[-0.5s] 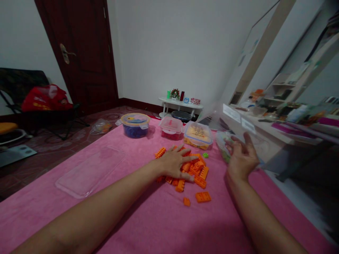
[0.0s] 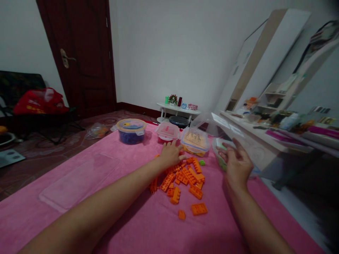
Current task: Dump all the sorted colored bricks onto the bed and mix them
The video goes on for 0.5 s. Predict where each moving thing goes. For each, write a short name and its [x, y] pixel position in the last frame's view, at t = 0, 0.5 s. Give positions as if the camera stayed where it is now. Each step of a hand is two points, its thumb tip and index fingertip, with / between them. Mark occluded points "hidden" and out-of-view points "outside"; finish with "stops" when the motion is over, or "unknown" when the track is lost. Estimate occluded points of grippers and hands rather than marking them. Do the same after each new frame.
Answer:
clear rectangular container with two labels: [217, 134] [223, 142]
bunch of orange bricks: [180, 176] [174, 164]
left hand: [191, 158]/[185, 147] [202, 187]/[201, 169]
right hand: [228, 146]/[234, 138] [222, 147]/[223, 142]

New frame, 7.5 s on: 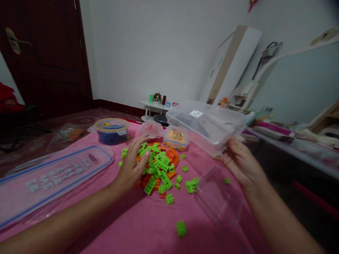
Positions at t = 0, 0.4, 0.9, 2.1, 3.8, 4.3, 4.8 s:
clear rectangular container with two labels: [219, 197] [219, 197] [227, 200] [211, 171] hidden [208, 171] [208, 171]
large clear rectangular container: [207, 126] [207, 145] [200, 145] stops
medium blue-rimmed lid: [176, 135] [176, 135] [176, 135] [176, 135] [134, 146] [94, 163] [46, 184]
bunch of green bricks: [155, 168] [148, 165] [148, 165] [147, 163] [163, 174] stops
left hand: [150, 152]/[152, 140] [194, 222]/[211, 203] [215, 221]/[223, 219] [182, 202]/[182, 186] [103, 135]/[102, 126] unknown
right hand: [225, 138]/[222, 140] [214, 151]/[214, 152] [220, 178]/[228, 179] [209, 166]/[198, 157] [165, 126]/[156, 135] [178, 147]/[178, 145] [177, 143]/[176, 143]

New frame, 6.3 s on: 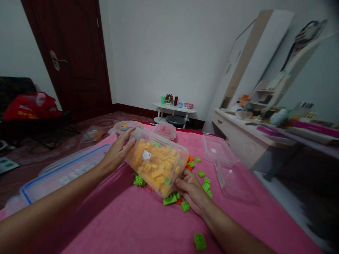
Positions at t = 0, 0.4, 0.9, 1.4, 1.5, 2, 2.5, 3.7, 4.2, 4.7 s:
medium clear rectangular container: [156, 162] [165, 156] [194, 128] [187, 139] [187, 139] [186, 141] [186, 141] [187, 137] stops
bunch of orange bricks: [188, 166] [188, 166] [188, 166] [188, 166] [188, 166] [167, 180] [167, 178] [178, 164] [176, 167] [175, 174]
bunch of green bricks: [172, 194] [172, 194] [172, 194] [172, 194] [172, 194] [169, 176] [175, 174] [173, 166] [167, 162] [166, 165]
bunch of yellow bricks: [156, 164] [162, 168] [163, 177] [163, 177] [163, 175] [163, 173] [163, 171] [172, 163] [168, 160] [163, 164]
left hand: [135, 139]/[136, 128] [136, 142]/[139, 133] [150, 158]/[145, 141] [152, 167]/[154, 153] [154, 169]/[155, 155] [163, 210]/[168, 171] [182, 176]/[186, 156] [179, 178]/[176, 163] [169, 164]/[172, 158] [168, 164]/[172, 159]
right hand: [175, 181]/[173, 171] [195, 168]/[188, 162] [219, 137]/[221, 137] [188, 144]/[186, 147] [186, 145]/[185, 148] [174, 222]/[170, 191] [188, 157]/[193, 152] [188, 140]/[186, 138] [179, 139]/[180, 143] [174, 137]/[178, 144]

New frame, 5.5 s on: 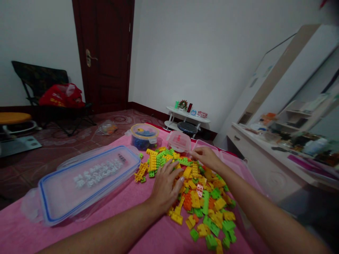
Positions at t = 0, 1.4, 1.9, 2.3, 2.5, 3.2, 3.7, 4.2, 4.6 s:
small clear rectangular container: [179, 144] [179, 144] [179, 144] [179, 144] [179, 144] [179, 144] [181, 144] [213, 149] [221, 162]
small red-rimmed lid: [179, 140] [194, 149] [110, 157] [99, 170] [95, 174] stops
bunch of red bricks: [179, 146] [179, 146] [179, 146] [179, 146] [179, 146] [179, 146] [182, 143] [217, 152] [226, 165]
left hand: [181, 179]/[185, 171] [165, 163]/[159, 146] [92, 156]/[94, 140] unknown
right hand: [189, 153]/[191, 159] [214, 154]/[210, 151] [201, 166]/[191, 163] [200, 172]/[193, 168] [213, 168]/[205, 164] [247, 162]/[237, 161] [240, 162]/[230, 162] [228, 162]/[229, 157] [237, 168]/[241, 156]

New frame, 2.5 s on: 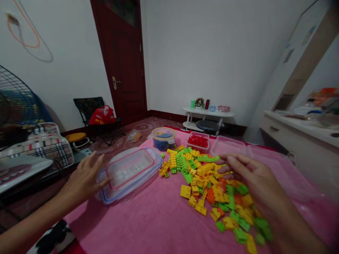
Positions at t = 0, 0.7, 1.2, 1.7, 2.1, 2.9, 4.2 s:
small clear rectangular container: [198, 142] [198, 142] [199, 141] [233, 142] [244, 155] [243, 154] [134, 148]
bunch of red bricks: [198, 141] [198, 141] [201, 141] [236, 144] [247, 157] [227, 182] [227, 182]
right hand: [226, 158]/[220, 157] [265, 150]/[255, 150] [259, 151]/[250, 153] [248, 153]/[253, 149] [261, 159]/[267, 147] [254, 171]/[251, 147] [237, 158]/[225, 147]

